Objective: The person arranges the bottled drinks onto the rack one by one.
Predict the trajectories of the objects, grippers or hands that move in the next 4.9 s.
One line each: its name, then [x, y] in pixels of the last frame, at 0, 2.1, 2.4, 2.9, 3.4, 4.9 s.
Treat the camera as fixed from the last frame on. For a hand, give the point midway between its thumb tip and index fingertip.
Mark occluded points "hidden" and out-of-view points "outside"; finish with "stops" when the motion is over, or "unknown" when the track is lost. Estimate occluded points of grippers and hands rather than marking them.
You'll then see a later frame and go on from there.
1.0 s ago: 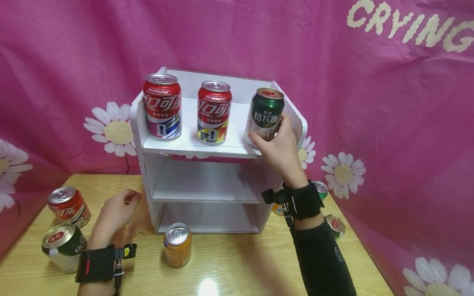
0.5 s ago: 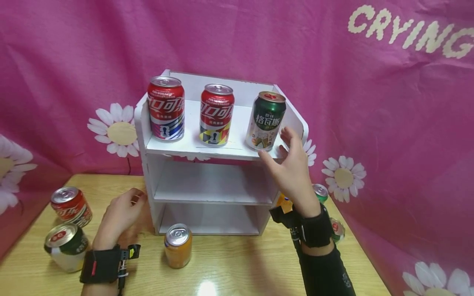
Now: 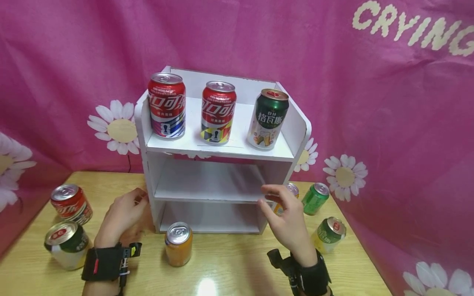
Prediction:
orange Fanta can: [287, 197] hidden hidden [303, 199] [283, 210] [208, 180]

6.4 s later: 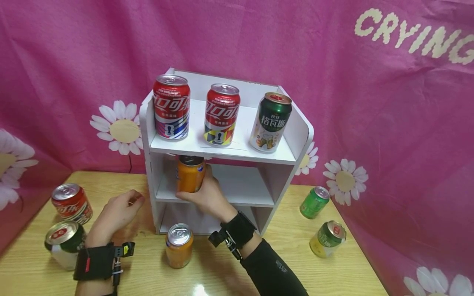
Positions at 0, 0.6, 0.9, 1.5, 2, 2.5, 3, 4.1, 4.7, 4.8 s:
orange Fanta can: [190, 175] [190, 176] [190, 175] [189, 175] [188, 175] [186, 175] [185, 174] [181, 174] stops

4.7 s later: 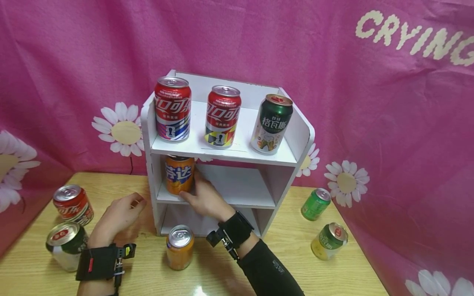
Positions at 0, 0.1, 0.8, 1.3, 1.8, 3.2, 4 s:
green and white kvass can: [69, 246] [69, 246] [69, 246] [69, 246] [69, 246] [74, 245] [98, 225]
left hand: [153, 199] [153, 200] [154, 200] [158, 206] [132, 214] [92, 235] [117, 213]
right hand: [190, 177] [190, 177] [201, 182] [239, 214] [245, 233] [246, 235] [245, 237]

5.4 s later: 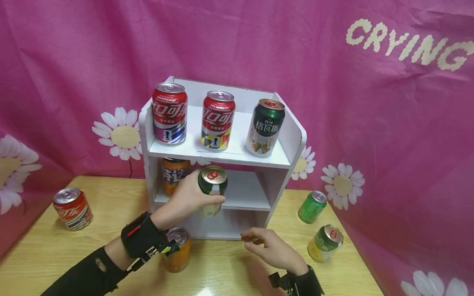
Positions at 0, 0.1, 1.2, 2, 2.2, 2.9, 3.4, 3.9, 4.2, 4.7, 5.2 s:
green and white kvass can: [212, 191] [212, 190] [216, 180] stops
left hand: [223, 185] [224, 184] [223, 167] [223, 165] [221, 166] [220, 167] [219, 166] [219, 165] stops

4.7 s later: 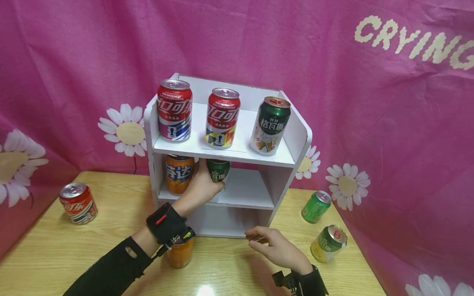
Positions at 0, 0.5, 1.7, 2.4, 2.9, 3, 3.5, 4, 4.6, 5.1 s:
orange Fanta can: [180, 250] [180, 250] [180, 250] [180, 250] [180, 250] [180, 250] [179, 243] [193, 233] [225, 220] [247, 211]
left hand: [220, 165] [220, 166] [193, 205] [149, 198] [146, 204] [147, 204] [144, 199] stops
right hand: [248, 236] [249, 235] [249, 236] [244, 238] [203, 238] [194, 237] [179, 239] [194, 229] [223, 214] [242, 202]

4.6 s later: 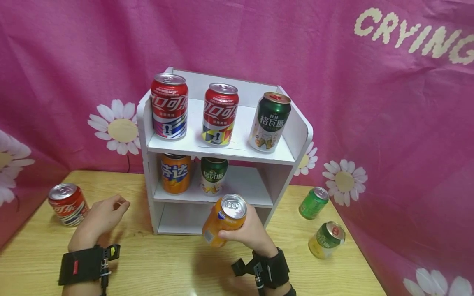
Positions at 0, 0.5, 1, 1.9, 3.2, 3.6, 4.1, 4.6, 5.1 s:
orange Fanta can: [224, 221] [247, 211] [254, 193] [250, 182] stops
right hand: [221, 214] [241, 201] [251, 182] [249, 174] [251, 180] stops

